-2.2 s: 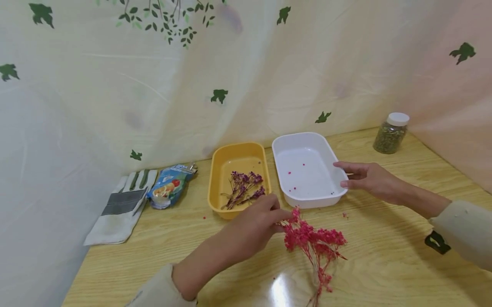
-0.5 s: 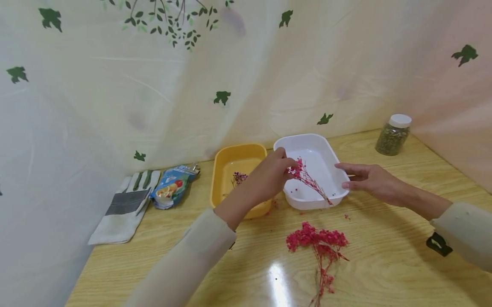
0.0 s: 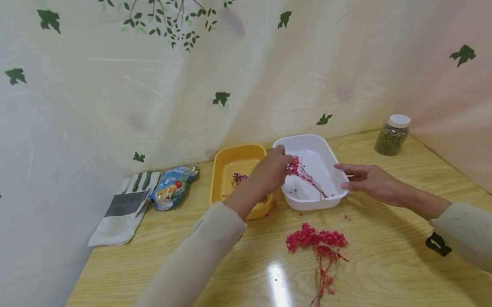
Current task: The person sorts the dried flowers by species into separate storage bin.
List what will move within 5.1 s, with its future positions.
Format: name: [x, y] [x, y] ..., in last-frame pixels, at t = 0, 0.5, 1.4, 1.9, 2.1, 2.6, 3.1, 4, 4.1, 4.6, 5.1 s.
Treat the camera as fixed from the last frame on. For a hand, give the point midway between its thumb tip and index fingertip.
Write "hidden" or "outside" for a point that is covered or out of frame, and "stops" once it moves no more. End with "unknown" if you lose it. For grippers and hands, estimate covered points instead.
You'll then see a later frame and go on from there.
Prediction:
small pink dried flower sprig: [304, 175] [307, 177] [317, 179] stops
dense pink dried flower sprig: [308, 240] [308, 240] [308, 240] [308, 240] [308, 240] [313, 241] [313, 243] [316, 239] [316, 238] [316, 225] [312, 198]
left hand: [295, 170] [299, 175] [300, 195] [309, 230] [311, 234] [313, 241] [310, 244] [313, 237] [313, 236] [315, 223] [310, 199]

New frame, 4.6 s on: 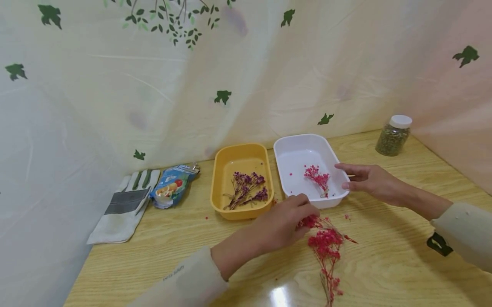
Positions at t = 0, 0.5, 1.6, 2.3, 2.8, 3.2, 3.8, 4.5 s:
dense pink dried flower sprig: [317, 224] [314, 198] [308, 173] [300, 183] [296, 181] stops
left hand: [316, 222] [311, 199] [298, 173] [300, 180] [302, 200] [310, 213] [328, 236] [336, 261]

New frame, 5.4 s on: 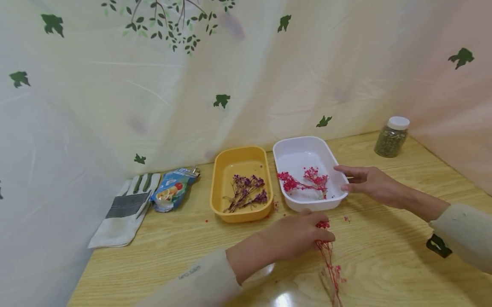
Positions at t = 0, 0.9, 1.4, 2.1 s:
long pink dried flower sprig: [327, 252] [310, 210] [306, 182] [303, 179]
left hand: [328, 243] [310, 204] [301, 179] [297, 162]

